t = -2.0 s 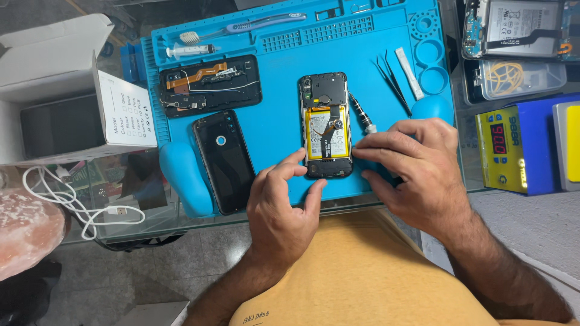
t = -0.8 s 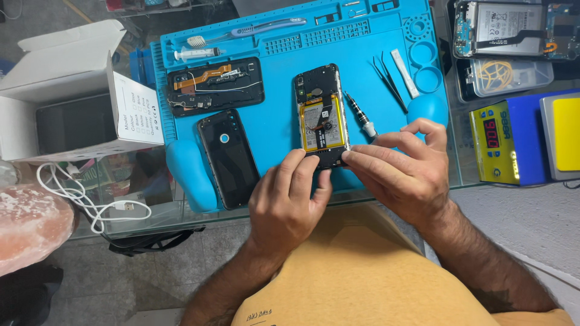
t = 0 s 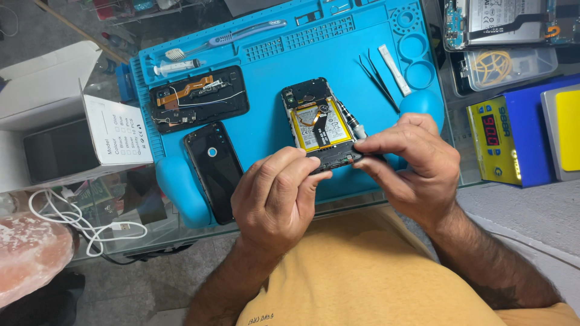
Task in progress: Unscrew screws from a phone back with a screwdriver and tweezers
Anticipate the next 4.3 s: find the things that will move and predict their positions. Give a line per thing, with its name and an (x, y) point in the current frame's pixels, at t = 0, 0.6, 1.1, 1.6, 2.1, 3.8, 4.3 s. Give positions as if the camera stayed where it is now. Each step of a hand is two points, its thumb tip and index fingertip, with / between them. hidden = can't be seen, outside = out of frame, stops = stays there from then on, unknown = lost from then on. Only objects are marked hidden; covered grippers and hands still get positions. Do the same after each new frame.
opened phone with yellow-edged battery: (320, 125) (312, 128) (306, 130) stops
black and white precision screwdriver: (360, 134) (360, 134) (360, 134) (360, 134) (360, 134) (414, 166) (413, 167)
left hand: (326, 173)/(315, 161) (313, 179)/(309, 175) (306, 188)/(306, 179) (300, 187)/(304, 175) (306, 216)/(307, 211) unknown
right hand: (352, 159)/(361, 147) (343, 170)/(348, 164) (341, 168)/(338, 169) (342, 165)/(339, 166) (363, 177)/(392, 129) (468, 161)/(447, 149) (470, 163)/(449, 148)

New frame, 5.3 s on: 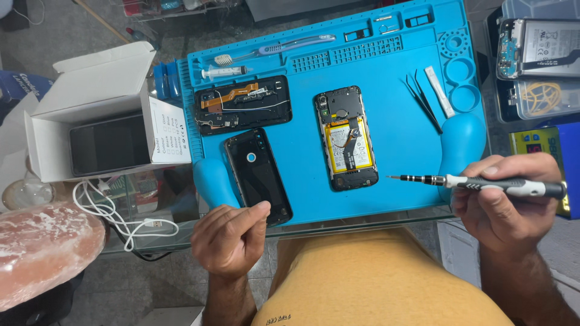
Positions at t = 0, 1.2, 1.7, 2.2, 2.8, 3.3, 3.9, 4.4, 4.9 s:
black and white precision screwdriver: (474, 183) (408, 157) (406, 155) (413, 157) (406, 153) stops
black curved tweezers: (422, 102) (422, 102) (422, 102) (422, 102) (422, 102) (423, 102) (433, 118) (422, 100) (445, 152)
left hand: (268, 213)/(264, 207) outside unknown
right hand: (489, 190)/(495, 173) (414, 180)/(394, 164) (412, 178)/(391, 163) (413, 178)/(399, 163) (407, 182)/(414, 155) (428, 113)/(446, 118) (433, 121)/(431, 111) (430, 101)/(425, 94) (452, 154)/(435, 150)

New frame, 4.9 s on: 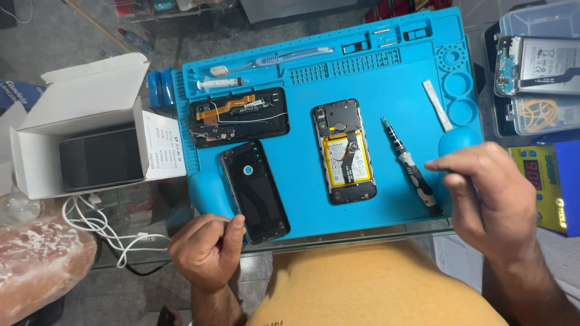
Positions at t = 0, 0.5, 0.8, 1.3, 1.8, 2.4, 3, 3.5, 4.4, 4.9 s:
black curved tweezers: (444, 170) (393, 211) (397, 205) (396, 204) (411, 125) (389, 119) (389, 121) (391, 120) (404, 155) (422, 107)
right hand: (451, 172)/(433, 167) (392, 220)/(398, 211) (387, 208)/(393, 201) (389, 207)/(393, 201) (420, 132)/(418, 123) (395, 129)/(407, 123) (392, 128)/(402, 122) (393, 130)/(405, 123) (416, 166)/(418, 154) (437, 121)/(445, 109)

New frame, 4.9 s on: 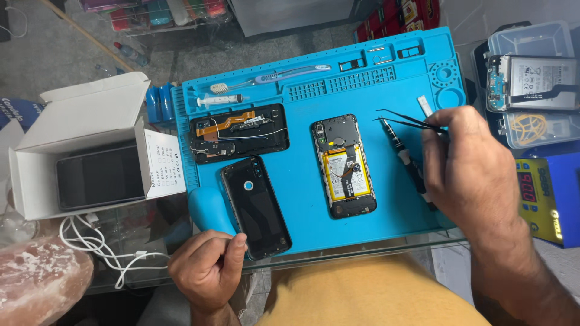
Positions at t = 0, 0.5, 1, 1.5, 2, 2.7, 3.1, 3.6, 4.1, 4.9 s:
black curved tweezers: (414, 122) (388, 130) (388, 127) (388, 126) (387, 125) (388, 126) (388, 126) (389, 128) (387, 125) (385, 124)
left hand: (241, 232)/(235, 258) (241, 231)/(241, 253) (239, 232)/(237, 255) (241, 231)/(235, 257) (241, 232)/(235, 257) (240, 231)/(235, 256) (241, 231)/(236, 257) (241, 232)/(236, 257) (241, 232)/(234, 259) outside/(293, 314)
right hand: (429, 135)/(436, 123) (397, 138)/(407, 133) (398, 137)/(407, 130) (398, 137)/(408, 131) (398, 136)/(410, 131) (397, 137)/(409, 132) (398, 137)/(410, 133) (397, 137)/(409, 133) (398, 137)/(409, 134) (390, 132)/(403, 127)

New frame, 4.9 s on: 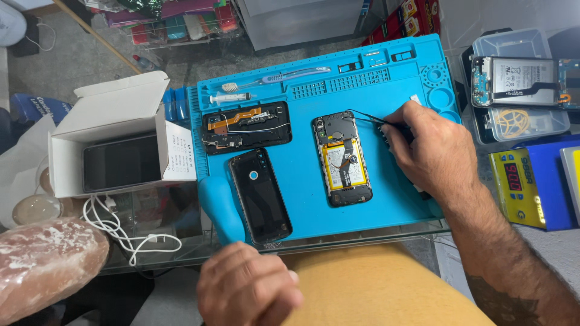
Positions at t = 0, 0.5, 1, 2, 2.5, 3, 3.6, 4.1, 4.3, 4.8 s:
black curved tweezers: (382, 122) (376, 118) (380, 120) (429, 208) (427, 133) (417, 126) (408, 135) stops
right hand: (386, 129)/(398, 125) (384, 125)/(394, 119) (386, 129)/(396, 123) (436, 206)/(442, 205) (434, 147)/(449, 159) (427, 142)/(439, 149) (402, 181)/(417, 166) (415, 157)/(419, 156) (413, 166)/(419, 159) (418, 178)/(423, 171)

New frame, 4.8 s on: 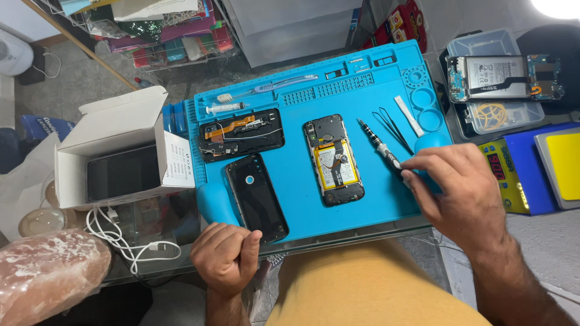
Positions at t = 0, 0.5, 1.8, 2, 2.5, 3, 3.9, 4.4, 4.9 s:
black curved tweezers: (395, 131) (393, 131) (372, 118) (369, 119) (380, 109) (383, 110) stops
left hand: (258, 232)/(250, 251) (266, 228)/(247, 254) (265, 226)/(253, 248) (265, 227)/(253, 247) (266, 229)/(255, 246) (266, 226)/(254, 247) (263, 234)/(254, 250) (269, 225)/(248, 210) (250, 242)/(236, 226)
right hand: (404, 171)/(408, 165) (400, 131)/(414, 126) (370, 120)/(372, 114) (366, 121)/(369, 116) (382, 114)/(390, 109) (382, 118)/(403, 122) (384, 180)/(399, 154) (398, 175)/(402, 163) (405, 173)/(407, 155)

